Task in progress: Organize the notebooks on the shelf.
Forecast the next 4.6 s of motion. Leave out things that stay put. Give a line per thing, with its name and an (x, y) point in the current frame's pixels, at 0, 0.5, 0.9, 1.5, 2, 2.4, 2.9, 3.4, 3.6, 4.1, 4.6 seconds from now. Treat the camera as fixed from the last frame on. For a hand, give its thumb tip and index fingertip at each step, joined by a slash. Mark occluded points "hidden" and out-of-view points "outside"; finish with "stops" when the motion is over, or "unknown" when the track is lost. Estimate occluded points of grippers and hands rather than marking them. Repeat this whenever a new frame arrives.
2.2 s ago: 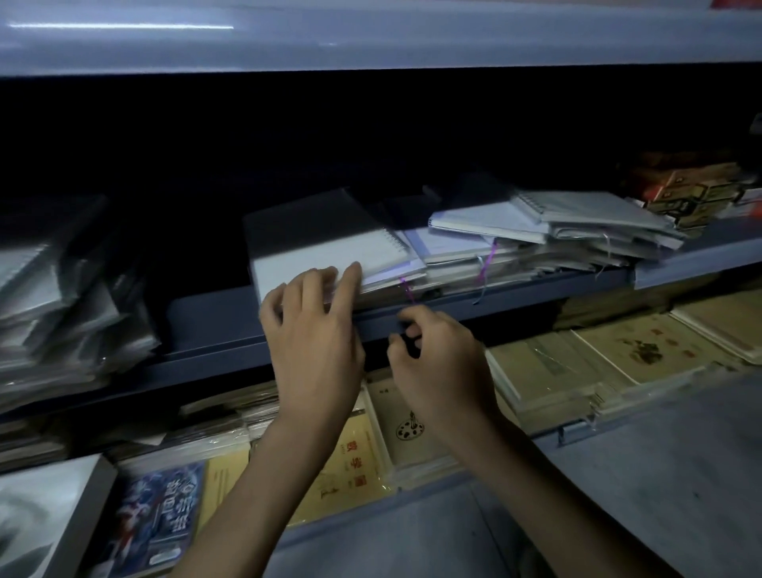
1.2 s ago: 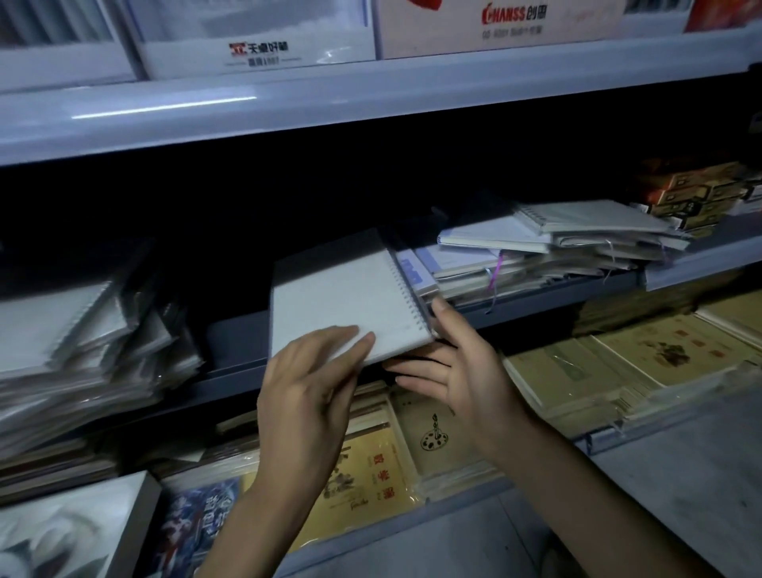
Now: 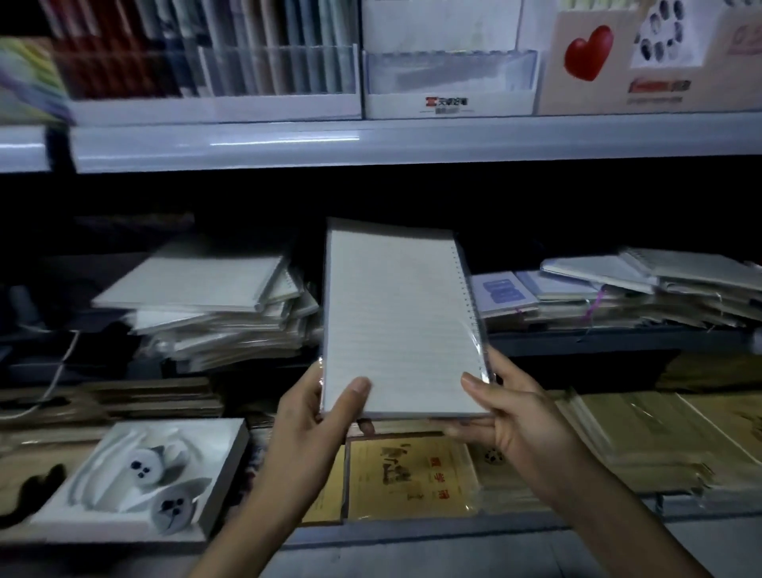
white spiral notebook in plastic wrap: (399, 319) (257, 289) (178, 255) (182, 282) stops
white spiral notebook in plastic wrap: (697, 268) (697, 268) (697, 268) (697, 268) (697, 268) (697, 268) (697, 268) (696, 268) (696, 267) (703, 266) (710, 280)
left hand: (359, 382)/(371, 367) (202, 341)/(210, 327) (116, 276)/(132, 300) (140, 345)/(103, 321) (294, 406)/(282, 376) (478, 421)/(471, 364) (647, 400)/(676, 354) (695, 334)/(741, 272) (691, 321)/(744, 268) (687, 292)/(706, 274) (678, 332)/(710, 298)
right hand: (462, 383)/(454, 342) (320, 324)/(314, 303) (239, 255)/(258, 282) (279, 273)/(284, 262) (408, 409)/(414, 366) (535, 415)/(546, 367) (684, 403)/(704, 363) (721, 394)/(741, 360) (719, 392)/(734, 359) (718, 381)/(730, 354) outside

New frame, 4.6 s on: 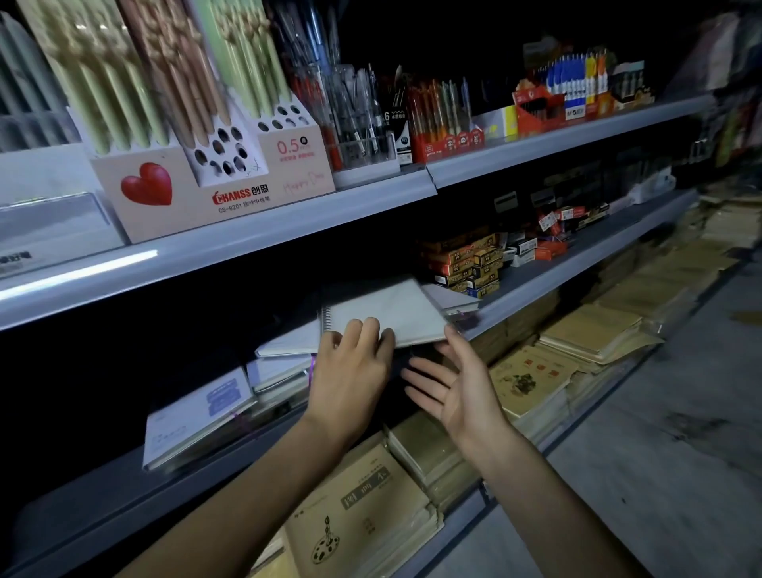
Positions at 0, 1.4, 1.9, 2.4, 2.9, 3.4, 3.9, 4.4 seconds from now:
white spiral notebook in plastic wrap: (381, 313) (185, 461) outside outside outside outside stops
left hand: (366, 370)/(374, 334) outside outside outside outside outside outside/(76, 518) (110, 522)/(113, 495)
right hand: (441, 330)/(432, 339) (247, 536)/(241, 469) outside/(20, 527) outside outside outside (207, 524)/(188, 472) (233, 456)/(217, 446)

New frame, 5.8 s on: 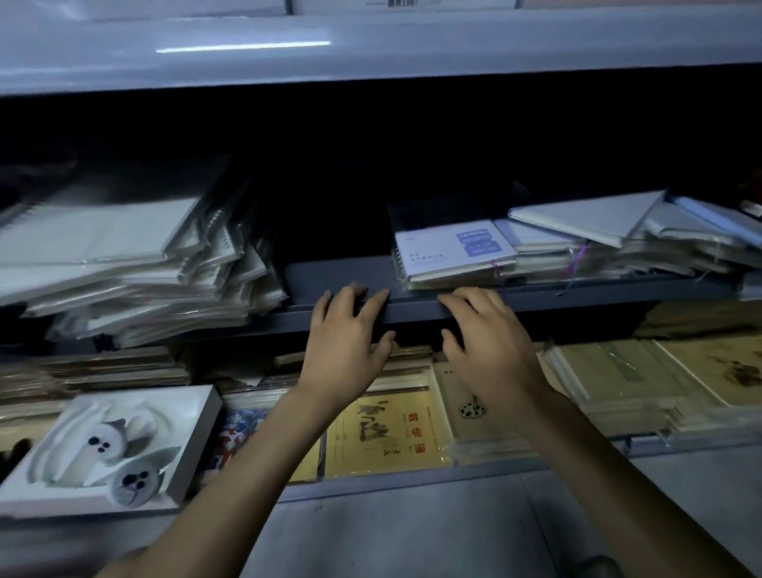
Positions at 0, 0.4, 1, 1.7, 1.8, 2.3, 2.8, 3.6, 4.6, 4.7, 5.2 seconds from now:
white notebook with purple printed labels: (450, 243) (451, 242) (427, 249) (343, 273) (342, 273) (340, 278) (340, 278) (340, 278) (340, 278) (340, 278) hidden
white notebook with lavender spine: (589, 216) (589, 216) (589, 216) (589, 216) (589, 216) (589, 216) (589, 216) (587, 222) (463, 262) (429, 264) (354, 260)
left hand: (390, 331)/(379, 290) (409, 270)/(398, 257) (385, 280)/(389, 275) (306, 297)/(305, 292) (311, 302)/(302, 288) (357, 323)/(349, 296) (526, 286)/(535, 247) (564, 278)/(596, 246) (409, 304)/(417, 306) (381, 302)/(390, 306) (299, 279)/(308, 281)
right hand: (450, 330)/(447, 298) (504, 250)/(522, 242) (475, 269)/(489, 264) (386, 305)/(402, 273) (386, 306)/(402, 270) (422, 313)/(424, 277) (592, 270)/(593, 248) (661, 250)/(630, 248) (502, 296)/(497, 267) (469, 294)/(466, 265) (360, 291)/(375, 251)

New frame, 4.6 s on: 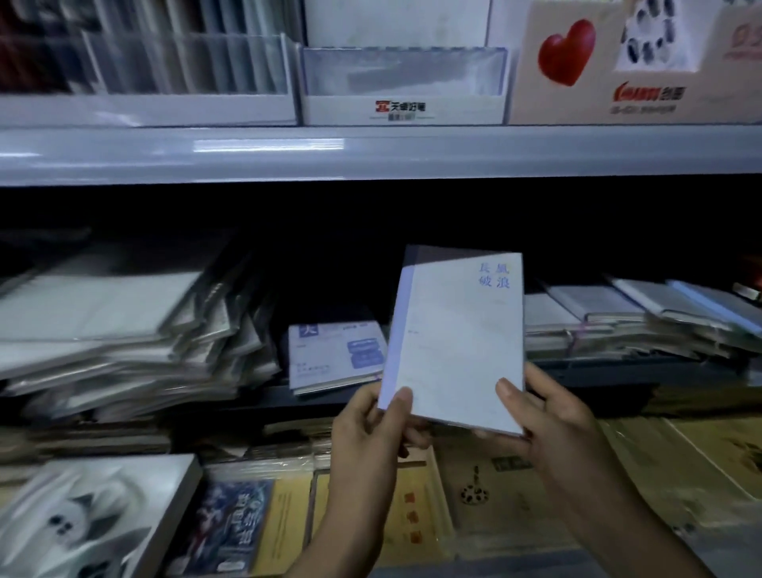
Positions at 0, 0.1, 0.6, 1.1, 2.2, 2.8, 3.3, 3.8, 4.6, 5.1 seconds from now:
white notebook with lavender spine: (458, 337) (424, 337) (348, 328) (348, 337) (318, 337) stops
white notebook with blue spine: (724, 305) (724, 305) (724, 305) (724, 305) (724, 305) (730, 314) (753, 331) (690, 380) (471, 359) (359, 321)
left hand: (402, 388)/(411, 390) (374, 384)/(383, 389) (290, 356)/(301, 357) (324, 393)/(318, 362) (728, 409)/(753, 364) (718, 354)/(745, 334) (725, 357)/(746, 344) (656, 419)/(699, 394) (436, 417)/(429, 396) (314, 367)/(306, 346)
right hand: (498, 383)/(492, 352) (464, 379)/(460, 348) (352, 370)/(369, 329) (363, 380)/(383, 348) (760, 426)/outside outside outside outside (531, 411)/(536, 356) (392, 373)/(406, 312)

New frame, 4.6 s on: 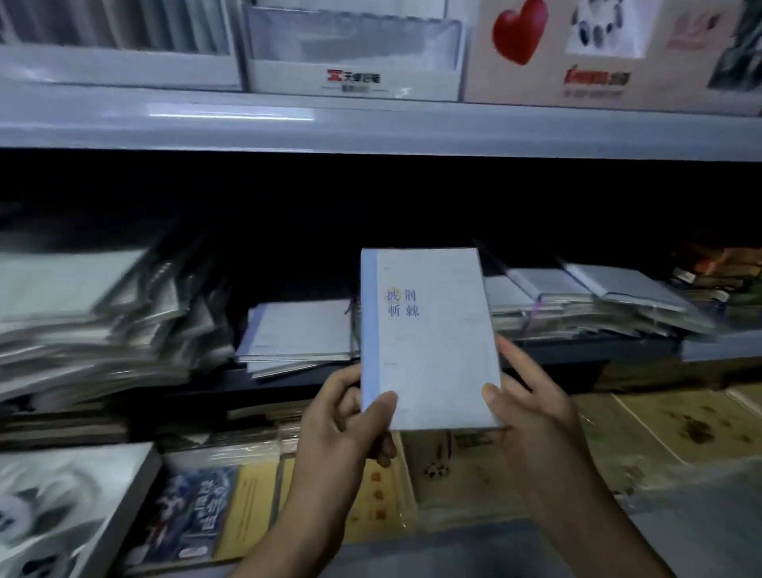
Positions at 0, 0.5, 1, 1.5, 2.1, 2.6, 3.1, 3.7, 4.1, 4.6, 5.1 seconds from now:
white notebook with blue spine: (429, 338) (323, 302) (310, 320) (279, 321) stops
white notebook with purple top band: (621, 285) (621, 285) (621, 285) (621, 285) (621, 285) (624, 283) (631, 287) (622, 296) (623, 324) (621, 357) (515, 354)
left hand: (390, 394)/(385, 374) (268, 348)/(260, 328) (261, 350)/(244, 330) (329, 367)/(327, 343) (527, 397)/(526, 362) (594, 322)/(612, 288) (583, 322)/(609, 295) (579, 329)/(610, 299) (550, 370)/(592, 327) (583, 407)/(551, 326) (480, 412)/(476, 411)
right hand: (482, 387)/(489, 335) (348, 353)/(363, 292) (336, 335)/(341, 321) (362, 363)/(374, 327) (569, 375)/(599, 347) (667, 393)/(701, 374) (669, 381)/(684, 361) (679, 377)/(664, 373) (701, 355)/(664, 363) (678, 404)/(661, 382) (580, 403)/(558, 372)

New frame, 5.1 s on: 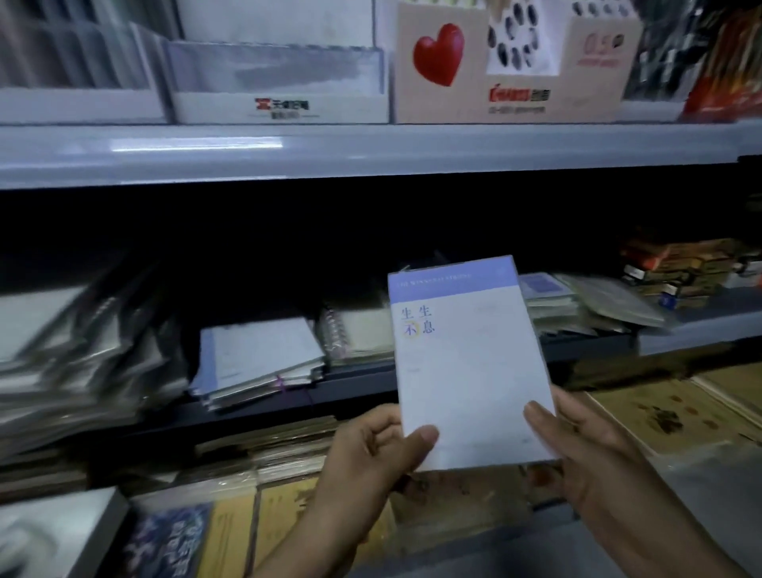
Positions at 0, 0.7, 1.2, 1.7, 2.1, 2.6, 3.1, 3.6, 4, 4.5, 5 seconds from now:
white notebook with purple top band: (470, 364) (287, 314) (268, 339) (247, 345) (247, 345) (247, 345) (247, 345) (247, 345) (247, 345) (247, 345) hidden
white notebook with purple printed labels: (539, 285) (539, 285) (539, 285) (539, 285) (539, 285) (529, 288) (532, 296) (527, 348) (462, 353) (269, 329) (242, 347)
left hand: (436, 426)/(434, 425) (215, 364)/(221, 343) (210, 373)/(200, 357) (352, 391)/(352, 363) (486, 344)/(508, 298) (495, 340)/(511, 310) (499, 337)/(522, 301) (493, 412)/(511, 371) (395, 414)/(401, 404) (254, 376)/(265, 386) (242, 373)/(228, 349)
right hand: (529, 409)/(509, 379) (308, 371)/(316, 321) (277, 366)/(314, 327) (406, 371)/(424, 330) (544, 372)/(563, 337) (602, 383)/(619, 354) (582, 368)/(581, 360) (546, 397)/(538, 367) (507, 407)/(494, 362) (336, 355)/(326, 330) (295, 338)/(318, 327)

